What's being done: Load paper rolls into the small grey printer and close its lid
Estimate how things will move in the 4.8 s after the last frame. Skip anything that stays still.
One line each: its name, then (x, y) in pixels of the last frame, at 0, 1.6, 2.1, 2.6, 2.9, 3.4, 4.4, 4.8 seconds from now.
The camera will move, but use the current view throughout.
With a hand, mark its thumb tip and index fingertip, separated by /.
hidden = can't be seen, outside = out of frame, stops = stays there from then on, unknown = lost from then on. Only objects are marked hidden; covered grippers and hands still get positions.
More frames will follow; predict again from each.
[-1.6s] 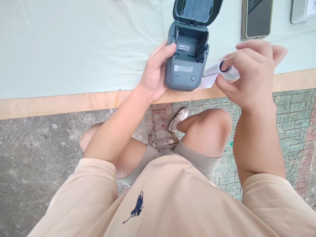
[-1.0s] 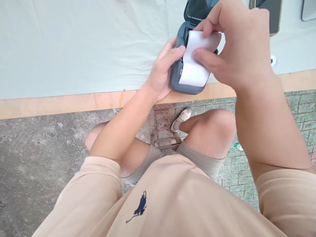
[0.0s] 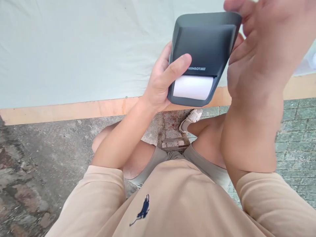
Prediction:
small grey printer: (200, 61) (213, 66) (198, 56) (201, 54) (200, 53) (207, 56) (204, 61) (205, 61)
paper roll with wide black core: (194, 86) (213, 61) (295, 33) (246, 66) stops
paper roll with narrow core: (309, 63) (309, 63) (309, 63) (309, 63) outside (236, 53) (230, 38) (218, 45)
left hand: (188, 49)/(193, 42) (206, 57)/(216, 41) (179, 38)/(199, 43) (183, 35)/(201, 29) (182, 33)/(200, 23) (195, 48)/(209, 35) (192, 48)/(206, 34) (192, 49)/(204, 28)

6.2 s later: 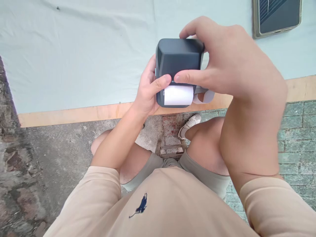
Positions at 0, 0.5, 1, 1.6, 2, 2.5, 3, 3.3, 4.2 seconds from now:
small grey printer: (178, 71) (175, 67) (174, 68) (180, 74) (171, 66) (174, 66) (178, 68) (177, 72) (180, 76)
paper roll with wide black core: (203, 92) (203, 92) (203, 92) (203, 92) (203, 92) (203, 92) (189, 97) (181, 61) (182, 71)
paper roll with narrow core: (178, 95) (177, 86) (175, 58) (186, 70) (256, 26) (247, 38) stops
left hand: (173, 73)/(172, 55) (154, 58)/(167, 58) (156, 60)/(169, 58) (170, 70)/(175, 56) (153, 55)/(171, 54) (158, 56)/(170, 58) (164, 62)/(174, 53) (165, 68)/(171, 57) (172, 80)/(174, 56)
right hand: (177, 78)/(179, 44) (186, 70)/(184, 35) (189, 53)/(187, 56) (190, 77)/(193, 72) (246, 43)/(254, 29) (217, 93)/(216, 74) (192, 105)/(187, 97) (178, 73)/(174, 59) (231, 26)/outside

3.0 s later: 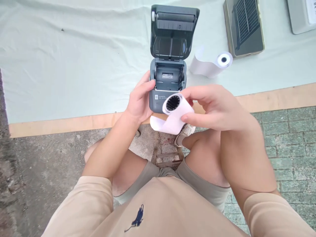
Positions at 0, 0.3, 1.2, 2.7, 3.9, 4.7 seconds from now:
small grey printer: (168, 83) (168, 86) (170, 90) (170, 87) (165, 83) (168, 88)
paper roll with wide black core: (178, 108) (170, 77) (170, 86) (169, 81) (188, 109) (188, 109)
paper roll with narrow core: (220, 63) (220, 63) (220, 63) (220, 63) (220, 63) (172, 80)
left hand: (156, 78)/(164, 71) (157, 82)/(162, 74) (162, 93)/(165, 72) (154, 77)/(167, 77) (147, 73)/(162, 73) (155, 77)/(164, 76)
right hand: (180, 116)/(175, 108) (169, 87)/(165, 75) (205, 55)/(203, 30) (185, 66)/(181, 79) (227, 75)/(236, 55) (167, 90)/(172, 78)

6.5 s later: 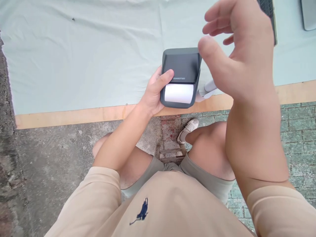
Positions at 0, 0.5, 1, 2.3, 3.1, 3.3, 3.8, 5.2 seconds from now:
small grey printer: (180, 77) (182, 79) (182, 75) (175, 69) (179, 70) (178, 70) (183, 73) (181, 71)
paper roll with wide black core: (208, 88) (208, 88) (208, 88) (208, 88) (219, 77) (227, 75) (189, 62) (180, 89)
paper roll with narrow core: (179, 93) (182, 98) (178, 95) (275, 22) (245, 55) stops
left hand: (172, 65)/(181, 67) (180, 73)/(179, 65) (164, 68)/(173, 71) (160, 59)/(175, 57) (167, 61)/(180, 56) (167, 63)/(180, 56) (170, 64)/(182, 60) (164, 65)/(172, 63)
right hand: (200, 47)/(194, 26) (185, 85)/(179, 56) (187, 84)/(181, 48) (266, 31)/(252, 22) (215, 87)/(220, 81) (218, 94)/(230, 88) (183, 74)/(190, 64) (188, 81)/(192, 48)

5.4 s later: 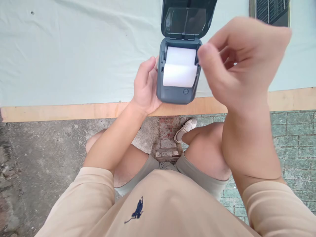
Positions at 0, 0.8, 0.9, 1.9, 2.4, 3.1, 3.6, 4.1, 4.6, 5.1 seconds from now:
small grey printer: (179, 70) (175, 66) (175, 67) (178, 73) (178, 74) (183, 74) (181, 73) (180, 73) (181, 73) (178, 71)
paper roll with wide black core: (181, 57) (230, 67) (234, 69) (213, 87) stops
paper roll with narrow core: (255, 54) (255, 54) (255, 54) (255, 54) (247, 63) (191, 65) (184, 65) (183, 64) (177, 91) (173, 91)
left hand: (156, 54)/(171, 53) (159, 56)/(176, 59) (159, 57)/(175, 60) (158, 56)/(172, 63) (157, 55)/(167, 69) (164, 55)/(183, 57) (169, 63)/(175, 60) (167, 62)/(180, 59) (162, 57)/(178, 56) (166, 62)/(176, 52)
right hand: (207, 42)/(205, 60) (221, 81)/(225, 67) (226, 81)/(232, 67) (213, 69)/(212, 20) (238, 80)/(239, 55) (191, 73)/(187, 62) (217, 47)/(212, 39) outside (219, 20)/(205, 31) (184, 71)/(188, 36)

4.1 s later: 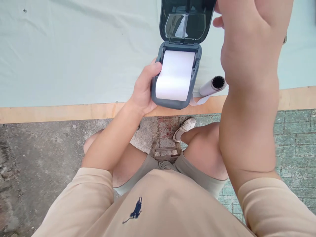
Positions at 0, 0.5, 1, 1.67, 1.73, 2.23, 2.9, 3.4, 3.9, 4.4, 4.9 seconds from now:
paper roll with wide black core: (212, 86) (212, 86) (212, 86) (212, 86) (212, 86) (212, 86) (212, 86) (216, 88) (189, 64) (182, 66) (174, 96)
paper roll with narrow core: (178, 65) (173, 93) (170, 92) (178, 60) (180, 62) (183, 69) (237, 57) (239, 55) stops
left hand: (163, 63)/(176, 59) (157, 58)/(173, 57) (162, 63)/(172, 53) (152, 57)/(167, 55) (160, 62)/(172, 52) (166, 66)/(177, 53) (155, 55)/(174, 58) (159, 54)/(179, 57) (165, 63)/(173, 55) (174, 83)/(174, 54) (173, 72)/(178, 61)
right hand: outside (213, 21)/(199, 32) (179, 72)/(183, 36) (203, 39)/(194, 52) (191, 62)/(187, 64) (191, 77)/(194, 78) (233, 68)/(241, 50) (203, 101)/(206, 90) (180, 79)/(184, 64) (229, 13)/outside (180, 74)/(183, 47)

